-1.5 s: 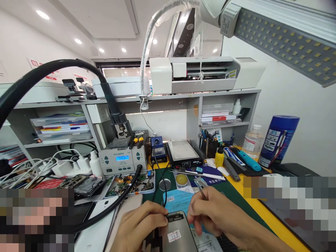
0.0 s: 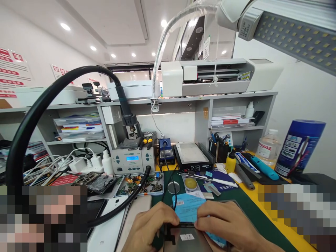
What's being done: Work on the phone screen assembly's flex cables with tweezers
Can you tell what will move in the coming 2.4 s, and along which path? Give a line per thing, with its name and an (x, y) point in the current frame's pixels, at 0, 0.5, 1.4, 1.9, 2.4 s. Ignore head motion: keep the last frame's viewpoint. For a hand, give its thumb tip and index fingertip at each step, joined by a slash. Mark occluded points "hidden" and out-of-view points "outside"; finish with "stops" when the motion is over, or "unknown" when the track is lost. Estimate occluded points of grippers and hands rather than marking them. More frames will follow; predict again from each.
left hand: (176, 236)/(178, 228) (177, 240)/(179, 231) (177, 237)/(178, 232) (169, 232)/(175, 221) (162, 224)/(171, 227)
right hand: (203, 222)/(198, 232) (201, 223)/(197, 233) (204, 223)/(196, 227) (208, 220)/(199, 228) (208, 219)/(199, 225)

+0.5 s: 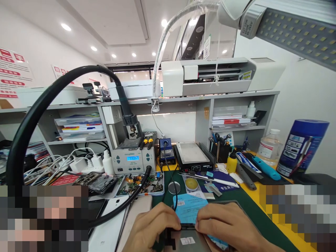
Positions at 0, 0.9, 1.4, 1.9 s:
left hand: (179, 241)/(180, 232) (178, 238)/(179, 233) (170, 233)/(177, 221) (162, 225)/(172, 228)
right hand: (203, 224)/(199, 234) (205, 224)/(197, 228) (209, 221)/(201, 229) (209, 220)/(201, 226)

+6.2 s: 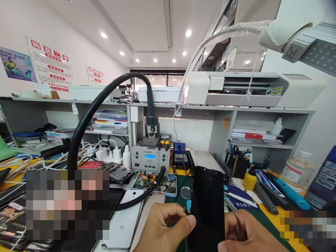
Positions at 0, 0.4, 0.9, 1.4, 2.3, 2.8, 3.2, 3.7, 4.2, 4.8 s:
phone screen assembly: (207, 210) (205, 210) (202, 211) (199, 198) (221, 251) (215, 243) (213, 245) (212, 245) (207, 247) (207, 248)
metal tweezers: (239, 228) (239, 228) hidden hidden (247, 217) (248, 220) (247, 225) (249, 227) (246, 232) (246, 233)
left hand: (197, 216)/(186, 235) (199, 212)/(193, 223) (194, 218)/(190, 223) (193, 209)/(189, 220) (179, 221)/(201, 225) (193, 215)/(195, 234) (199, 220)/(192, 245) (200, 219)/(195, 235) (193, 214)/(186, 227) (190, 217)/(185, 230)
right hand: (218, 251)/(227, 249) (216, 248)/(229, 247) (223, 251)/(233, 251) (214, 227)/(223, 240) (226, 230)/(240, 238) (219, 227)/(231, 238) (218, 229)/(232, 249) (218, 238)/(233, 251) (214, 241)/outside (214, 237)/outside

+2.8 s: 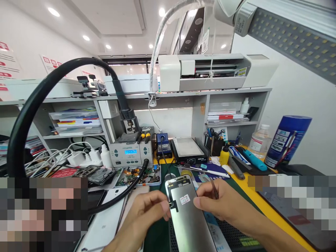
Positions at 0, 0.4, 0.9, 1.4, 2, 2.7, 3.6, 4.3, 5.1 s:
phone screen assembly: (188, 217) (185, 220) (184, 220) (180, 223) (180, 223) (179, 223) (180, 223) (181, 223) (183, 222)
metal tweezers: (215, 191) (214, 195) (216, 196) (213, 201) (213, 202) (213, 205) (213, 206) (214, 206) (216, 203)
left hand: (168, 199)/(171, 214) (173, 202)/(168, 225) (172, 201)/(169, 216) (167, 198)/(161, 211) (164, 201)/(160, 214) (166, 199)/(159, 216) (163, 198)/(158, 215) (161, 198)/(159, 215) (165, 198)/(167, 219)
right hand: (192, 202)/(202, 209) (190, 205)/(202, 218) (190, 212)/(203, 219) (187, 216)/(203, 224) (187, 213)/(201, 224) (187, 213)/(200, 225) (186, 213)/(199, 226) (187, 215)/(201, 226) (189, 210)/(203, 222)

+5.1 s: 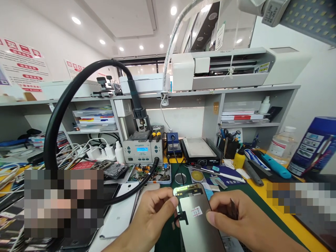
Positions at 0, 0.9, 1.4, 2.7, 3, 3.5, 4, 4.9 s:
phone screen assembly: (197, 223) (200, 222) (200, 222) (211, 228) (208, 225) (212, 227) stops
metal tweezers: (233, 209) (233, 206) (233, 206) (232, 192) (226, 197) hidden hidden hidden
left hand: (179, 197)/(180, 218) (188, 205)/(190, 219) (192, 210)/(195, 215) (192, 221)/(192, 228) (191, 213)/(191, 225) (195, 216)/(196, 228) (195, 215)/(197, 229) (199, 220)/(196, 233)
right hand: (204, 212)/(218, 227) (203, 211)/(213, 224) (204, 209)/(213, 223) (204, 195)/(227, 210) (202, 204)/(207, 207) (198, 214)/(197, 204) (198, 211)/(199, 204) (199, 222)/(200, 209)

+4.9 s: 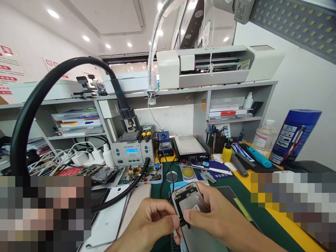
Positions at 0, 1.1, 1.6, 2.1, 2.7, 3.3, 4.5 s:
phone screen assembly: (196, 224) (197, 224) (196, 225) (193, 226) (192, 226) (192, 229) (164, 251)
left hand: (184, 217)/(182, 231) (183, 217)/(184, 230) (183, 215)/(182, 232) (183, 211)/(176, 229) (190, 229)/(191, 223) (188, 229)/(192, 226) (183, 222)/(177, 227)
right hand: (185, 219)/(185, 206) (186, 215)/(188, 205) (186, 215)/(186, 207) (187, 217)/(187, 211) (186, 219)/(183, 209) (192, 198)/(205, 214) (186, 223)/(194, 225)

